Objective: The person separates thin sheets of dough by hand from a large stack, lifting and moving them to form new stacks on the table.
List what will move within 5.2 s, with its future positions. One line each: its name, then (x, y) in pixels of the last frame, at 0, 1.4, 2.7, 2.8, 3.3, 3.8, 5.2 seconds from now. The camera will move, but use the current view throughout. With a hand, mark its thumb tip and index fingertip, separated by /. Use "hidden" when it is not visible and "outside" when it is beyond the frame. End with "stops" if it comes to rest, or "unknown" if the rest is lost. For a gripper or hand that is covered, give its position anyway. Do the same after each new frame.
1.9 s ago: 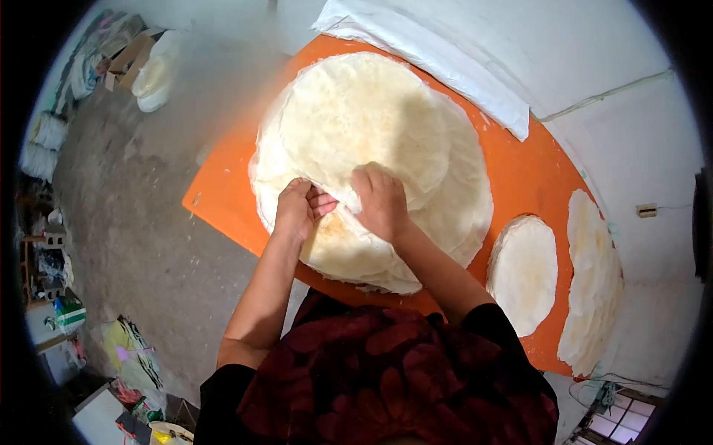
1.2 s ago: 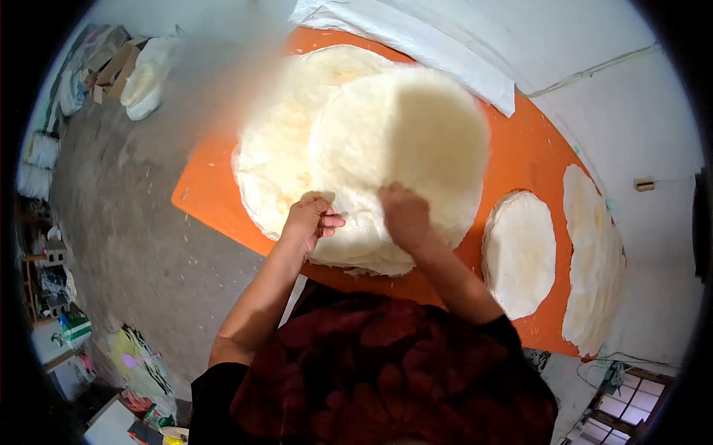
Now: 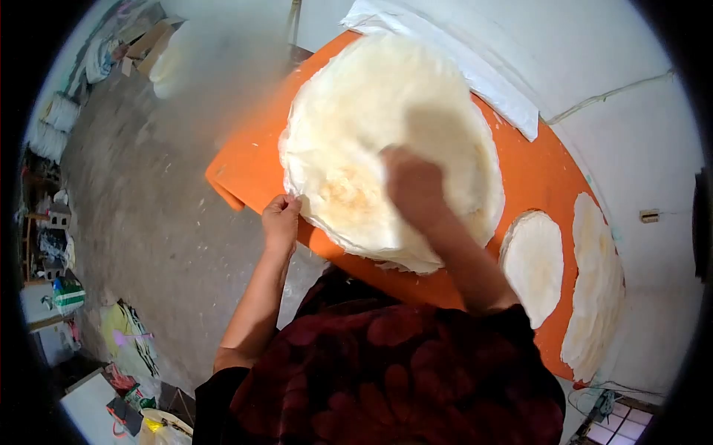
bunch of thin round dough sheets: (390, 117) (492, 57) (555, 256) (572, 275) (542, 283) (542, 283) (542, 267)
left hand: (297, 198)/(298, 202) (345, 170)/(375, 193) (511, 216)/(505, 212) (538, 241)/(533, 239) (510, 263)/(507, 264) (502, 262)/(501, 263) (454, 309)/(449, 291)
right hand: (393, 168)/(390, 165) (587, 72)/(567, 61) (579, 276)/(579, 264) (588, 296)/(585, 286) (544, 312)/(541, 308) (545, 316)/(542, 310) (469, 233)/(476, 211)

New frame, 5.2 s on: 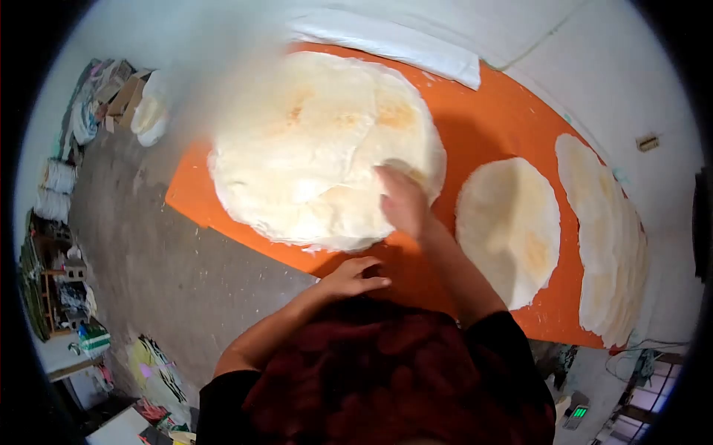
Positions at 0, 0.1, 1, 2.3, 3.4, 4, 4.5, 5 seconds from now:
bunch of thin round dough sheets: (306, 125) (306, 125) (284, 106) (264, 79) (343, 115) (349, 148) (353, 151) (305, 49)
left hand: (384, 284)/(382, 265) (339, 282)/(340, 267) (234, 192)/(239, 194) (240, 181)/(251, 182) (299, 158)/(305, 161) (290, 185)/(294, 191) (301, 177)/(309, 187) (229, 203)/(233, 203)
right hand: (383, 194)/(381, 168) (331, 185)/(331, 157) (300, 143)/(298, 138) (304, 69)/(310, 71) (335, 168)/(335, 155) (346, 197)/(344, 191) (330, 214)/(340, 194) (342, 66)/(341, 60)

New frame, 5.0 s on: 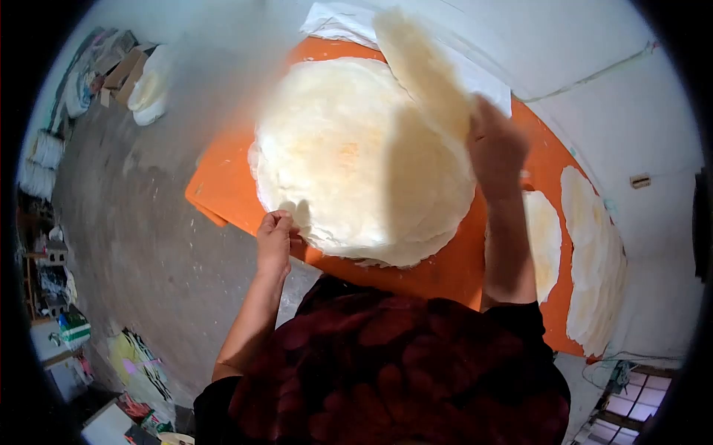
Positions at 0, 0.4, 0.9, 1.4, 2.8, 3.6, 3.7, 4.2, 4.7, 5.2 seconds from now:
bunch of thin round dough sheets: (426, 76) (369, 157) (363, 166) (356, 144) (340, 126) (341, 124) (335, 125) (417, 40) (370, 159) (364, 161)
left hand: (288, 213)/(289, 213) (287, 210)/(286, 212) (293, 204)/(297, 204) (287, 187)/(296, 192) (286, 158)/(287, 163) (345, 191)/(353, 189) (352, 206)/(357, 201) (328, 200)/(333, 203) (301, 198)/(316, 198) (292, 189)/(325, 187)
right hand: (474, 115)/(468, 105) (362, 207)/(358, 204) (346, 223)/(343, 211) (371, 169)/(381, 169) (316, 168)/(318, 166) (338, 150)/(341, 149) (331, 135)/(333, 134) outside (366, 213)/(359, 199) (351, 222)/(353, 202)

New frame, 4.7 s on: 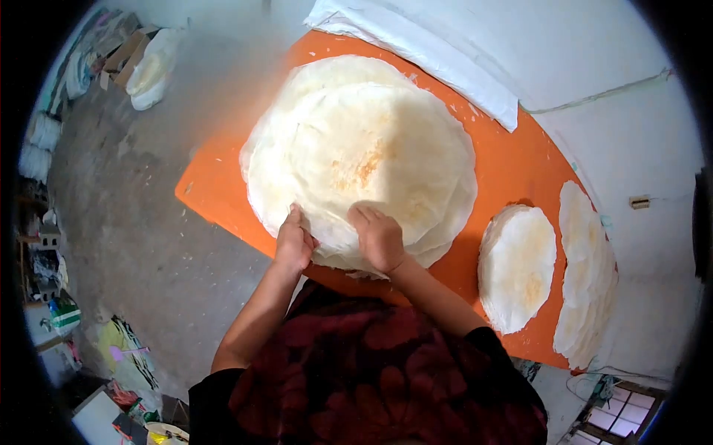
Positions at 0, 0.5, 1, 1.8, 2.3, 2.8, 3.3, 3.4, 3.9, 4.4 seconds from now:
bunch of thin round dough sheets: (368, 165) (360, 168) (421, 91) (375, 197) (452, 217) (507, 266) (516, 273) (519, 268) stops
left hand: (293, 204)/(309, 205) (283, 197)/(318, 195) (310, 182)/(342, 193) (317, 206)/(320, 205) (421, 219)/(415, 209) (495, 272)/(490, 270) (510, 258)/(496, 243) (529, 253)/(525, 230) (522, 251)/(530, 236) (521, 250)/(528, 233)
right hand: (360, 226)/(354, 211) (344, 236)/(347, 216) (524, 112)/(512, 103) (446, 238)/(437, 231) (523, 246)/(518, 239) (537, 304)/(534, 303) (545, 309)/(555, 311) (549, 305)/(565, 304) (533, 294)/(548, 291) (536, 292)/(550, 288)

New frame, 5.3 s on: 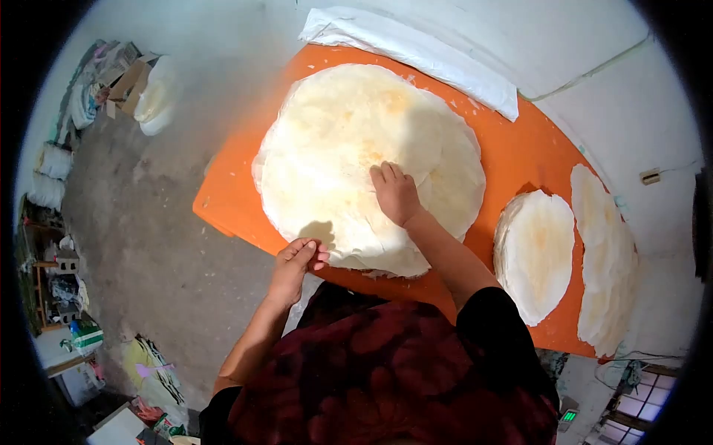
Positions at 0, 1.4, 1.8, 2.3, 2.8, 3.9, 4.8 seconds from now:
bunch of thin round dough sheets: (362, 128) (344, 170) (348, 161) (410, 113) (411, 170) (410, 169) (360, 135)
left hand: (311, 242)/(321, 242) (283, 219)/(289, 214) (282, 212)/(292, 211) (354, 220)/(358, 218) (356, 228)/(361, 228) (374, 221)/(381, 227) (293, 203)/(292, 205)
right hand: (372, 191)/(374, 174) (343, 248)/(346, 216) (355, 234)/(356, 211) (446, 165)/(442, 154) (421, 230)/(419, 217) (420, 231)/(420, 217) (364, 183)/(361, 181)

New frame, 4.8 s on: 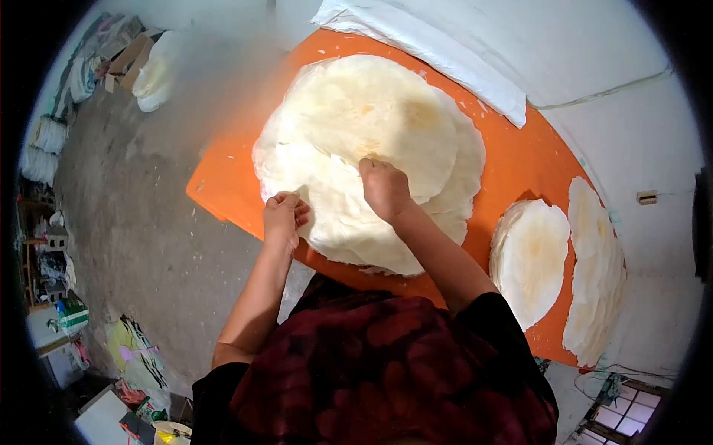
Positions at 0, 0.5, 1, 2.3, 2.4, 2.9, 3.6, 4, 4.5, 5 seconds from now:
bunch of thin round dough sheets: (370, 128) (367, 112) (364, 121) (416, 49) (445, 67) (434, 120) (359, 138) (365, 131) (443, 89) (434, 142)
left hand: (294, 192)/(293, 194) (288, 189)/(285, 187) (321, 173)/(325, 176) (346, 189)/(353, 192) (360, 194)/(368, 192) (308, 200)/(299, 194) (299, 189)/(299, 188) (297, 172)/(308, 179) (363, 190)/(372, 185) (377, 182)/(381, 182)
right hand: (371, 178)/(367, 176) (383, 163)/(380, 160) (359, 176)/(359, 172) (471, 71)/(473, 75) (477, 104)/(476, 105) (444, 149)/(441, 150) (352, 203)/(351, 198) (358, 198)/(362, 189) (457, 142)/(457, 143) (433, 194)/(431, 193)

